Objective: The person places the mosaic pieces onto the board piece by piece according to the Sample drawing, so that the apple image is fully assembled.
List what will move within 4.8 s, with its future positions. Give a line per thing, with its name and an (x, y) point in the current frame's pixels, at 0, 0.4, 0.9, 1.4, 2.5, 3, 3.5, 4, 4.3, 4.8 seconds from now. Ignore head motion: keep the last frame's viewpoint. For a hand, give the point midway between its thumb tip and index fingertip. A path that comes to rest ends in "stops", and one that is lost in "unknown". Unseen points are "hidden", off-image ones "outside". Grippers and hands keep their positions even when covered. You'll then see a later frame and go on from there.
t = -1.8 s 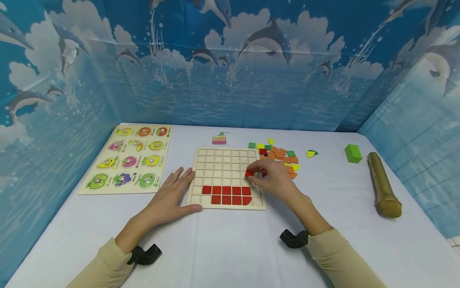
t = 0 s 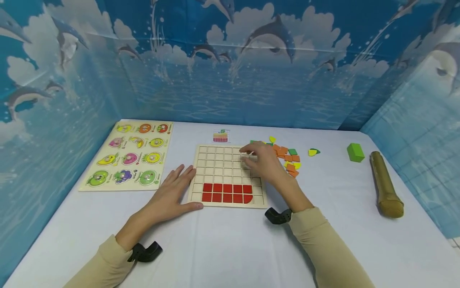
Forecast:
red square tile: hidden (264, 149) (263, 149) (251, 150) (197, 186) stops
right hand: (248, 156) (269, 147) (271, 148) (257, 152) (203, 187) (204, 189) (207, 186) (239, 173) (262, 171) (272, 172)

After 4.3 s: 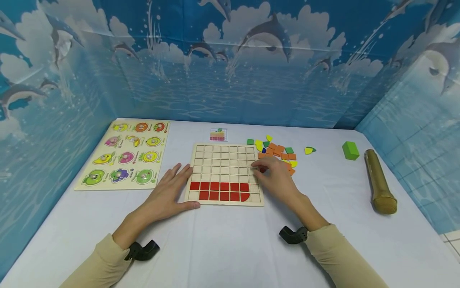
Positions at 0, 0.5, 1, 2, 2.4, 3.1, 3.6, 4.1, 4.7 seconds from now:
red quarter-circle tile: (263, 170) (263, 170) (266, 174) (246, 173) (220, 179) (194, 194) stops
right hand: (259, 169) (269, 170) (271, 176) (252, 172) (226, 179) (201, 193) (199, 196) (212, 181) (260, 160)

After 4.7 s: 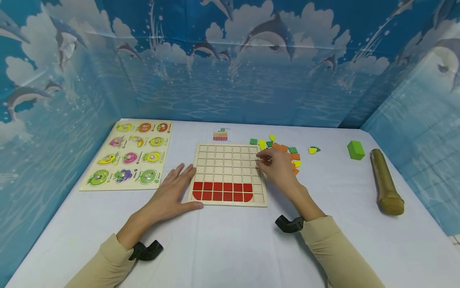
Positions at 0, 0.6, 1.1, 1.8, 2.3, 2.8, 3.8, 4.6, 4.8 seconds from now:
orange square tile: (266, 164) (266, 164) (261, 165) (246, 170) stops
orange square tile: hidden hidden hidden hidden (272, 157) (273, 159) (251, 174) (247, 179) (247, 179)
right hand: (263, 160) (272, 165) (265, 165) (252, 169) (273, 157) (277, 159) (256, 175) (263, 167) (278, 160)

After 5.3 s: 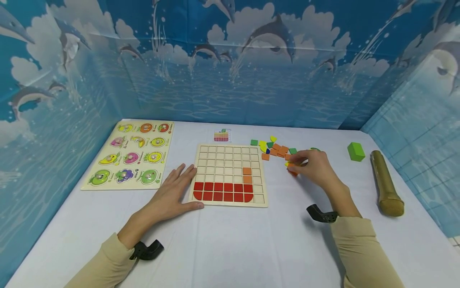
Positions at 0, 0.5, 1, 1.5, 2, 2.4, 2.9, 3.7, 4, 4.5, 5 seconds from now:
orange square tile: (291, 166) (286, 164) (256, 169) (240, 178) stops
orange square tile: (294, 172) (294, 172) (294, 172) (294, 172) (294, 172) (294, 172) (294, 172) (266, 168) (242, 168) (238, 172) (238, 171)
right hand: (295, 164) (291, 162) (261, 169) (244, 179) (246, 178) (274, 172) (300, 171) (272, 169) (249, 169) (244, 172) (246, 168)

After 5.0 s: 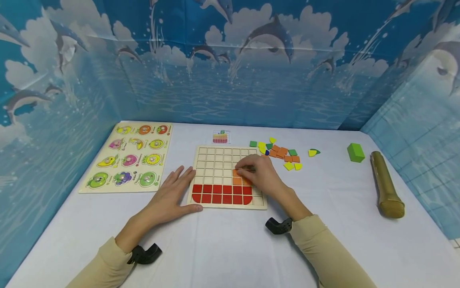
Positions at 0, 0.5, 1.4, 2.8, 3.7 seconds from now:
orange square tile: (280, 152) (279, 151) (255, 158) (227, 173) (227, 173)
right hand: (245, 169) (284, 151) (262, 159) (251, 164) (270, 161)

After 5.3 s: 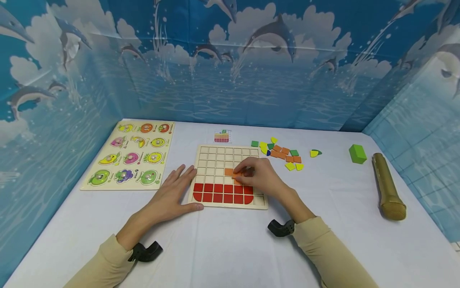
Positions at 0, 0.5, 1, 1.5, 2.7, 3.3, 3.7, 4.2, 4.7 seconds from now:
orange square tile: (236, 176) (229, 180) stops
orange square tile: (298, 159) (298, 159) (298, 159) (298, 159) (299, 160) (286, 153) (259, 160) (229, 168) (220, 172)
right hand: (242, 176) (234, 182) (236, 180) (266, 160) (306, 157) (293, 153) (265, 160) (233, 167) (224, 170)

